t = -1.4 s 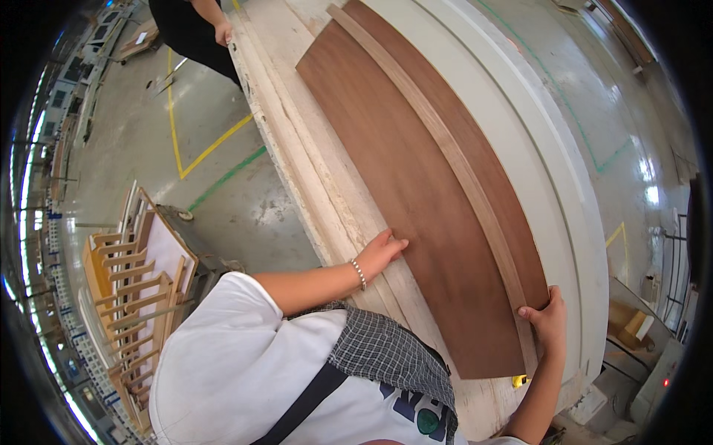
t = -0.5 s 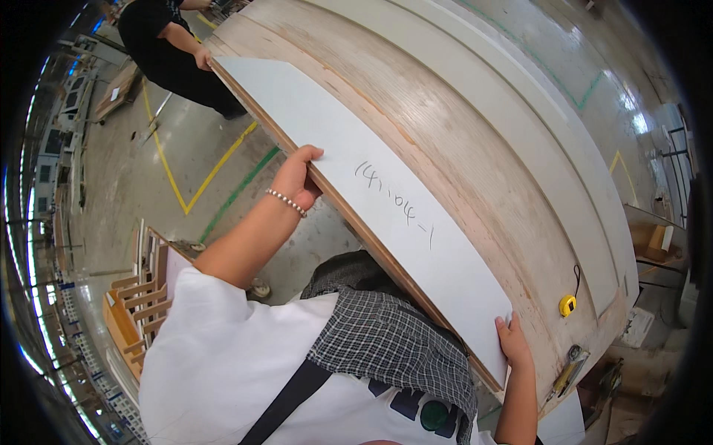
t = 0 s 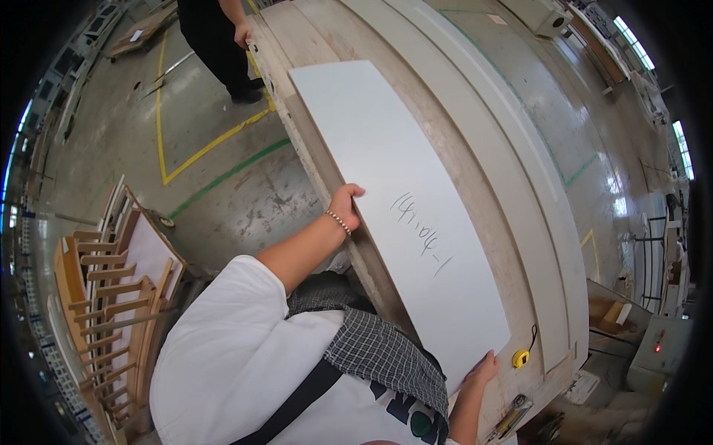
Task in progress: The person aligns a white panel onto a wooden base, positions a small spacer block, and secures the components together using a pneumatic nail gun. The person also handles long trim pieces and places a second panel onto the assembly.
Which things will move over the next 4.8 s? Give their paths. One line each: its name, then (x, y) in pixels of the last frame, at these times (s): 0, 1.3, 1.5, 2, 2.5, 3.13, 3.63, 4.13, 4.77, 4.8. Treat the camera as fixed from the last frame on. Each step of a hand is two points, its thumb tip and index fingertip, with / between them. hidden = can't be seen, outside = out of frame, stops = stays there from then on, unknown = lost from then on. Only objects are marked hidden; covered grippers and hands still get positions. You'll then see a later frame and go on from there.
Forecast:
short white and brown panel with wood strip: (410, 209) (398, 243) (395, 237) (395, 249) stops
small orange spacer block: hidden (554, 365) (554, 365) (554, 365) (554, 365) (554, 365) (559, 372) (527, 382) (345, 198) (339, 186)
pneumatic nail gun: (513, 417) (513, 417) (513, 417) (513, 417) (518, 407) (505, 418) (501, 415) (501, 415) (521, 408) (524, 408)
left hand: (362, 189)/(370, 186) (315, 202)/(318, 198) (355, 214)/(369, 192) (361, 278)/(383, 276) (391, 338)/(412, 335) (412, 360)/(427, 359) (404, 349)/(417, 350) (525, 377)/(524, 363) (341, 198)/(337, 190) (333, 186)/(330, 179)
right hand: (491, 349)/(488, 345) (471, 347)/(479, 351) (457, 336)/(463, 343) (403, 344)/(419, 329) (510, 413)/(516, 412) (508, 421)/(513, 425) (547, 373)/(545, 377) (499, 394)/(498, 388) (521, 407)/(522, 410) (524, 404)/(524, 407)

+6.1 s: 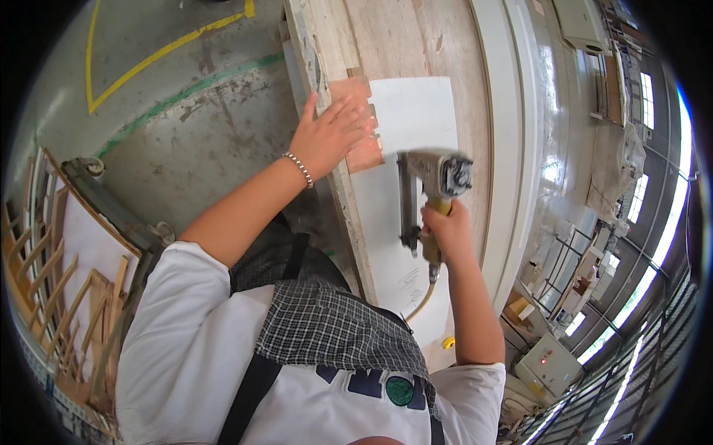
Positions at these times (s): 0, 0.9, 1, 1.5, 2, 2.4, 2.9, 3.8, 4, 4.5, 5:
small orange spacer block: (359, 125) (330, 106) (330, 105) (342, 144) (354, 201) (371, 256) (385, 304) (397, 347) (396, 351) (396, 354) (398, 361)
pneumatic nail gun: (432, 195) (411, 117) (406, 114) (411, 148) (407, 197) (411, 245) (414, 298) (416, 350) (414, 355) (410, 361) (430, 366)
left hand: (350, 143)/(363, 130) (344, 132)/(350, 128) (343, 129)/(349, 125) (351, 161)/(352, 157) (353, 203)/(356, 201) (362, 245)/(366, 242) (375, 292)/(377, 291) (387, 343)/(390, 341) (388, 351)/(390, 349) (389, 361)/(389, 359) (388, 350)/(405, 343)
right hand: (422, 210)/(427, 210) (393, 132)/(400, 132) (393, 129)/(397, 129) (398, 168)/(401, 164) (396, 216)/(401, 212) (402, 263)/(404, 257) (407, 313)/(409, 304) (410, 358)/(412, 352) (409, 365)/(410, 357) (405, 370)/(407, 366) (423, 370)/(435, 361)

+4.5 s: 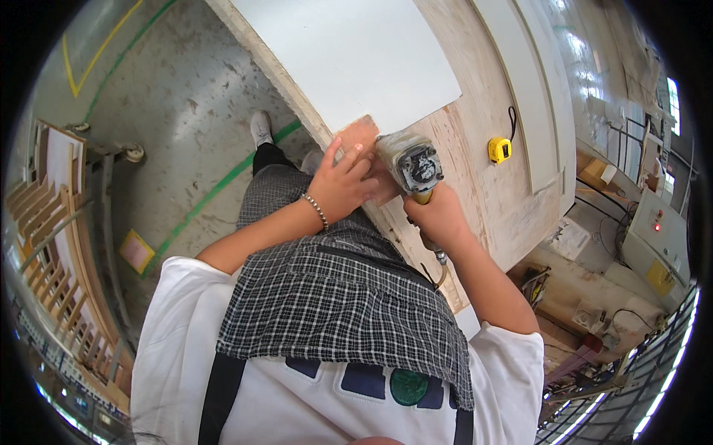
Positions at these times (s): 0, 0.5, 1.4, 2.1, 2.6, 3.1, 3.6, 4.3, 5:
short white and brown panel with wood strip: (351, 50) (351, 50) (351, 50) (351, 43) (356, 57) (375, 64) outside outside outside
small orange spacer block: (370, 158) (374, 173) (476, 46) (476, 52) stops
pneumatic nail gun: (413, 178) (474, 204) (502, 219) (506, 225) stops
left hand: (372, 195)/(369, 186) (358, 160)/(381, 126) (464, 7)/outside (409, 26)/(392, 16) (418, 49)/(413, 39) (449, 45)/(431, 37) outside outside outside
right hand: (408, 203)/(414, 197) (464, 219)/(485, 199) (494, 200)/(502, 199) (380, 113)/(389, 143) (365, 129)/(355, 147) (388, 145)/(369, 157) (434, 180)/(424, 174) (406, 150)/(408, 160) (524, 198)/(556, 213)

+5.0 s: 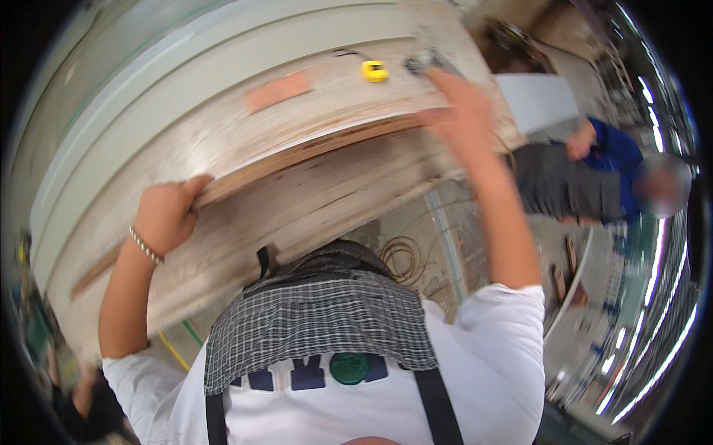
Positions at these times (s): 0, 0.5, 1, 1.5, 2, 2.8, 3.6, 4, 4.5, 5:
short white and brown panel with wood strip: (251, 172) (435, 113) (517, 111) (567, 108) (552, 86) (552, 86) hidden hidden hidden hidden
small orange spacer block: (277, 91) (277, 91) (277, 91) (277, 91) (277, 91) (434, 25) stops
pneumatic nail gun: (429, 65) (429, 65) (429, 65) (429, 65) (429, 65) (429, 65) (429, 65) (429, 65) (429, 65) (467, 58)
yellow tape measure: (374, 71) (374, 71) (374, 71) (374, 71) (374, 71) (374, 71) (432, 22) (442, 28) (424, 7) (424, 7)
long pale grey and white panel with trim strip: (167, 95) (167, 95) (167, 95) (167, 95) (167, 95) (255, 70) (283, 67) (274, 106) (326, 72) (328, 75)
left hand: (191, 208)/(205, 180) (192, 218)/(181, 190) (396, 137)/(370, 120) (516, 133)/(514, 97) (187, 194)/(169, 183) (175, 76)/(167, 70) (214, 48)/(207, 44) (199, 85)/(194, 79) (307, 55)/(299, 40) unknown
right hand: (417, 111)/(434, 77) (387, 143)/(402, 117) (522, 112)/(529, 99) (492, 129)/(487, 96) (360, 98)/(350, 76) (432, 33)/(447, 18) (429, 28)/(428, 20) (438, 30)/(437, 22) (447, 80)/(451, 76) (473, 83)/(469, 71)

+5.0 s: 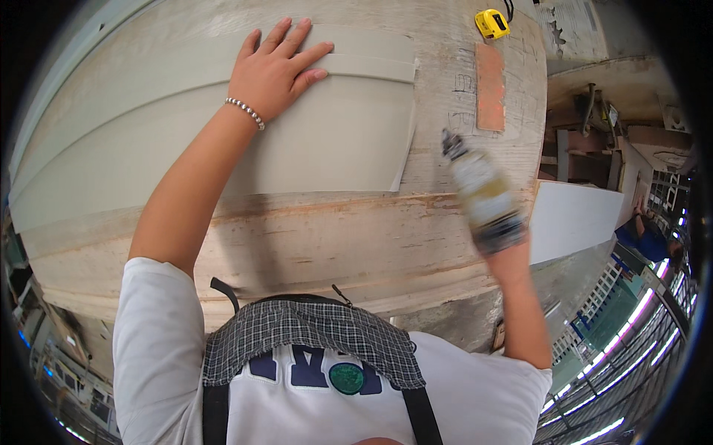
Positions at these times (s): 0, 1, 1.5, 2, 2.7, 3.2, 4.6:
pneumatic nail gun: (488, 200) (472, 106) (498, 248) (174, 328) (114, 365) (33, 304) hidden
long pale grey and white panel with trim strip: (223, 128) (223, 128) (163, 143) (101, 131) (83, 172) (60, 178) (60, 178)
right hand: (470, 228)/(481, 205) (472, 138)/(478, 135) (502, 260)/(505, 250) (221, 362)/(230, 363) (140, 378)/(144, 378) (45, 315)/(46, 311) unknown

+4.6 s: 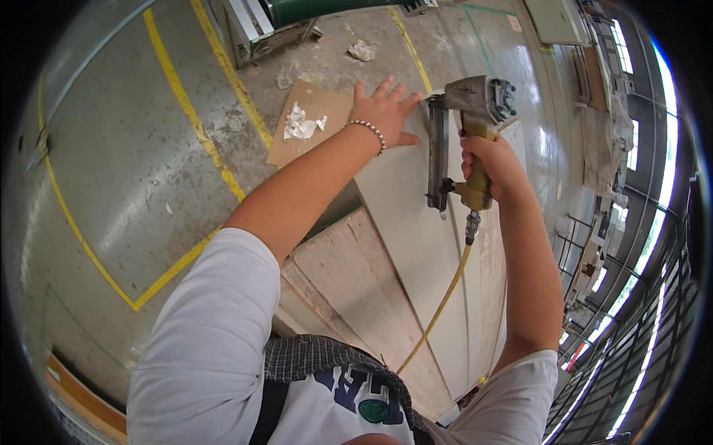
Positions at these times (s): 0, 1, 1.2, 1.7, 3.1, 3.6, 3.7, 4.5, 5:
pneumatic nail gun: (471, 131) (308, 429) (280, 416) (295, 418) (313, 410) (313, 423) (314, 422) (386, 404) (380, 411)
long pale grey and white panel with trim strip: (429, 261) (413, 274) (424, 278) (419, 278) (403, 354) (385, 355) (387, 353) (387, 345) (394, 350)
left hand: (415, 142)/(417, 93) (437, 257)/(449, 234) (448, 245)/(449, 223) (447, 220)/(443, 205) (364, 358)/(388, 364) (338, 357)/(362, 366) (338, 359)/(362, 366) (349, 375)/(370, 368) (381, 353)/(397, 344)
right hand: (462, 139)/(464, 140) (309, 423)/(312, 425) (283, 414)/(281, 414) (299, 416)/(297, 418) (313, 407)/(313, 407) (312, 420)/(313, 420) (314, 420)/(315, 419) (393, 396)/(383, 409) (386, 407)/(380, 415)

